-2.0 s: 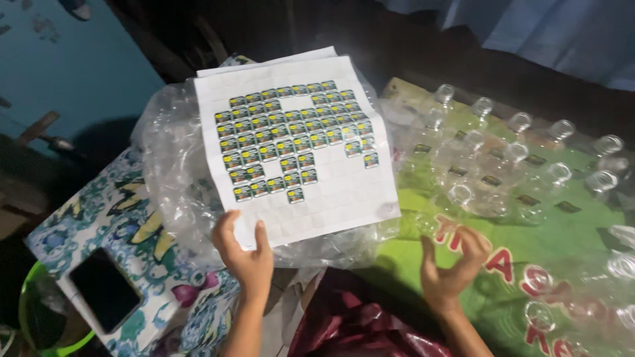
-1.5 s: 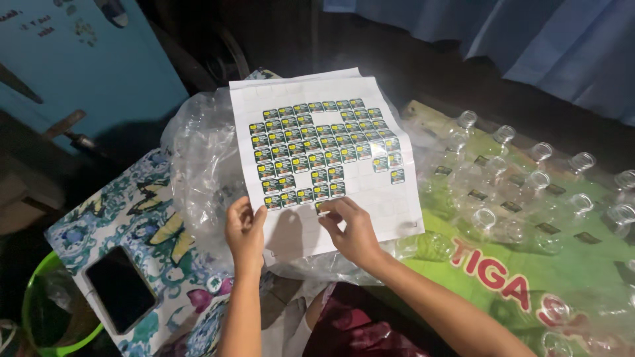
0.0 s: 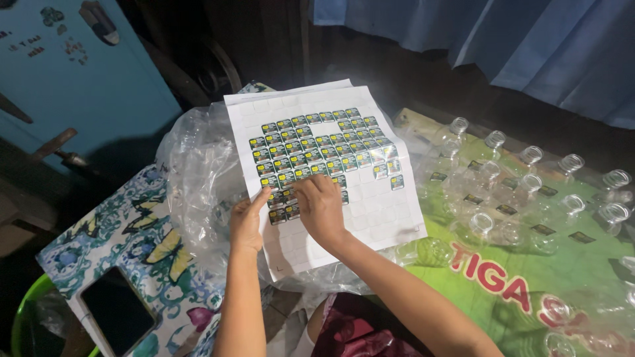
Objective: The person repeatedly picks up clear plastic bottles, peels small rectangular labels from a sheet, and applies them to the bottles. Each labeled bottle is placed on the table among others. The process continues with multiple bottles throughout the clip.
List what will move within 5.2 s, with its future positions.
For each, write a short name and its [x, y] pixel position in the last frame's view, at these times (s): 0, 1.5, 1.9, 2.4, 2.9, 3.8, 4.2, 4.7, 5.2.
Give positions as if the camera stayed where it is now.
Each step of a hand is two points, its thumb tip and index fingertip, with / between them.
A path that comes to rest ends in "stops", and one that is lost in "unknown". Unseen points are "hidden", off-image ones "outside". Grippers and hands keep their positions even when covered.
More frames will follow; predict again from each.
white sheet of labels: [325, 180] [317, 168] stops
clear plastic bottle: [461, 236] [461, 236] [461, 236] [466, 230] [468, 236] [466, 285] [472, 288] stops
small dark green and yellow label: [291, 194] [402, 246] [437, 254] [512, 259] [522, 268] [505, 284] [494, 287] [489, 286] [487, 284]
left hand: [268, 192]/[268, 188] [401, 252]/[399, 246] [436, 262]/[436, 257] [475, 263]/[460, 221] [485, 254]/[470, 211] [491, 292]/[477, 248] [487, 276]/[481, 244] [492, 279]/[484, 246] [487, 276]/[479, 244]
right hand: [299, 192]/[295, 186] [415, 252]/[419, 244] [456, 268]/[458, 258] [522, 267]/[515, 262] [532, 276]/[528, 270] [517, 292]/[515, 286] [509, 290]/[518, 284] [504, 291]/[515, 288] [501, 291]/[516, 287]

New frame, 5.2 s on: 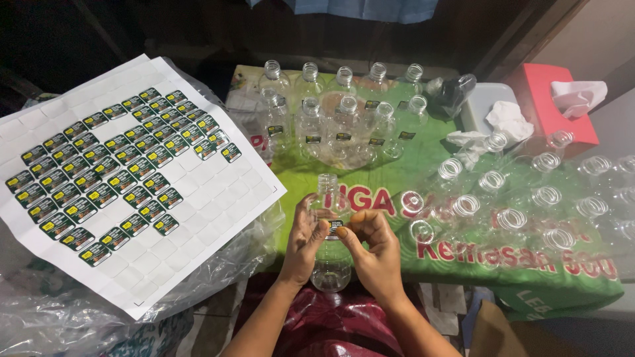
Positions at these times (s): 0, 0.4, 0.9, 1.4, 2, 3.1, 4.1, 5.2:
clear plastic bottle: [329, 235] [328, 235] [328, 235] [328, 235] [326, 235] [314, 228] [324, 235] [349, 180]
small dark green and yellow label: [333, 228] [333, 228] [332, 228] [331, 228] [330, 230] [317, 224] [326, 229] [343, 185]
left hand: [326, 223]/[318, 194] [326, 222]/[318, 194] [324, 221]/[316, 194] [322, 220]/[316, 193] [320, 221]/[311, 193] [301, 214]/[297, 191] [311, 218]/[310, 195] [322, 219]/[314, 199]
right hand: [342, 230]/[352, 221] [342, 230]/[350, 222] [341, 230]/[350, 221] [340, 230]/[350, 222] [345, 224]/[349, 221] [354, 217]/[357, 202] [340, 229]/[345, 206] [330, 197]/[362, 169]

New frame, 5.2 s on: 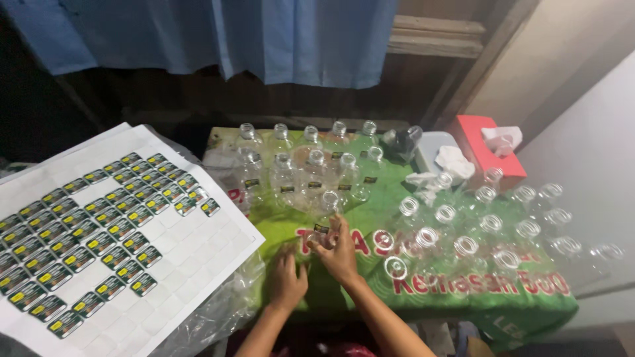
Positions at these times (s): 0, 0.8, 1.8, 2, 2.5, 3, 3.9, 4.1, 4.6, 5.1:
clear plastic bottle: [325, 223] [271, 209] [264, 204] stops
clear plastic bottle: [411, 252] [411, 252] [411, 252] hidden hidden hidden [420, 241] [425, 240] [347, 281] [302, 270]
small dark green and yellow label: [320, 229] hidden hidden hidden hidden hidden hidden hidden hidden [251, 217]
left hand: [304, 264]/[295, 245] [297, 267]/[291, 263] [295, 269]/[292, 258] [294, 268]/[291, 257] [292, 267]/[290, 259] [290, 267]/[289, 259] [305, 264]/[305, 257] [308, 263]/[308, 257] [338, 305]/[319, 258] [295, 299]/[279, 276]
right hand: [309, 241]/[336, 212] [276, 234]/[285, 209] [240, 174]/[223, 147] [250, 183]/[227, 159] [250, 194]/[228, 176] [233, 192]/[227, 172] [404, 235]/[406, 222] [430, 232]/[436, 221] [370, 245]/[371, 237] [324, 250]/[322, 242]

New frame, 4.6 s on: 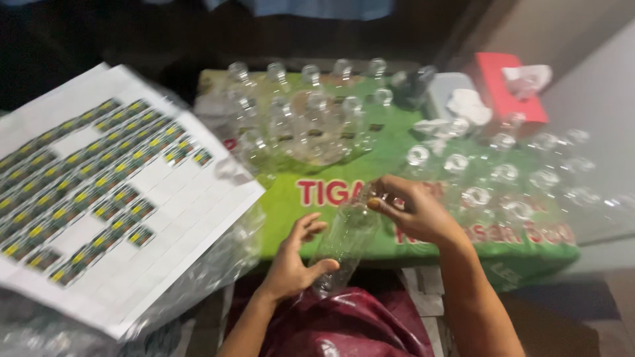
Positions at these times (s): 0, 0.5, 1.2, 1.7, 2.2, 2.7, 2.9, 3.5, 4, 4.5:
white sheet of labels: [99, 193] [99, 193] [99, 193] [92, 207] [93, 211] [91, 211] [89, 212] [95, 211] [123, 191] [123, 191]
clear plastic bottle: [346, 241] [309, 225] [322, 206] stops
small dark green and yellow label: [141, 235] [141, 235] [141, 235] [141, 235] [140, 240] [141, 239] [143, 240] [144, 235] [207, 239] [268, 243]
left hand: [336, 264]/[317, 217] [293, 255]/[277, 233] [76, 310]/[13, 331] [45, 326]/[71, 299] outside/[84, 284] outside/[76, 282] outside/[77, 282] [66, 334]/[84, 284] [53, 320]/[30, 324] [266, 256]/[273, 253]
right hand: [371, 205]/[373, 197] [322, 209]/[320, 201] [190, 275]/[179, 262] [146, 264]/[141, 249] [138, 264]/[130, 248] [129, 263]/[126, 245] [128, 260]/[127, 247] [136, 254]/[133, 250] [172, 262]/[166, 260] [272, 268]/[268, 257]

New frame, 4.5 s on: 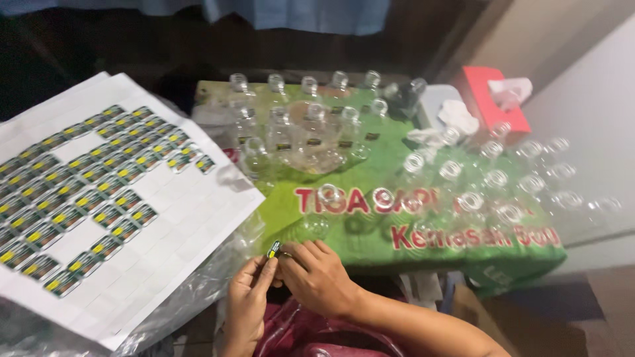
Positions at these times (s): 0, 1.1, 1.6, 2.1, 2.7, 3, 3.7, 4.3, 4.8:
clear plastic bottle: [322, 211] [322, 211] [322, 211] [330, 211] [342, 260] stops
small dark green and yellow label: [274, 250] [362, 259] [369, 252] [358, 247] [354, 255] [355, 258] [349, 260] stops
left hand: [274, 262]/[280, 259] [361, 262]/[362, 261] [336, 249]/[325, 241] [352, 232]/[324, 183] [351, 270]/[326, 225] [351, 273]/[327, 226] [336, 254]/[329, 227] [341, 258]/[329, 228] [340, 257]/[329, 228]
right hand: [283, 272]/[280, 261] [384, 258]/[385, 246] [380, 253]/[380, 251] [370, 247]/[367, 245] [367, 253]/[363, 253] [370, 254]/[365, 253] [362, 257]/[363, 253] stops

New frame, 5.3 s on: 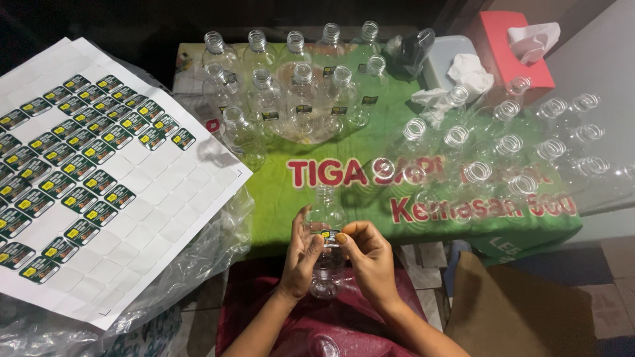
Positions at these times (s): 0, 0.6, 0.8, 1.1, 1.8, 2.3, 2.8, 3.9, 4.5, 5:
clear plastic bottle: [325, 241] [324, 241] [324, 241] [323, 241] [321, 238] [324, 241] [322, 241] [314, 175] [284, 142] [283, 136]
small dark green and yellow label: [329, 237] [328, 237] [328, 237] [328, 237] [325, 234] [328, 236] [324, 233] [313, 183] [284, 154] [283, 151]
left hand: [319, 237]/[309, 205] [318, 235]/[309, 206] [318, 234]/[308, 206] [317, 234]/[307, 205] [315, 230]/[304, 202] [318, 232]/[309, 203] [312, 230]/[307, 203] [281, 193]/[274, 173] [288, 195]/[274, 171] [287, 195]/[272, 173]
right hand: [341, 236]/[343, 232] [340, 235]/[342, 232] [340, 235]/[341, 232] [339, 235]/[341, 232] [347, 230]/[347, 222] [343, 230]/[345, 222] [339, 240]/[343, 224] [300, 203]/[321, 169] [276, 169]/[300, 139] [285, 182]/[306, 153]

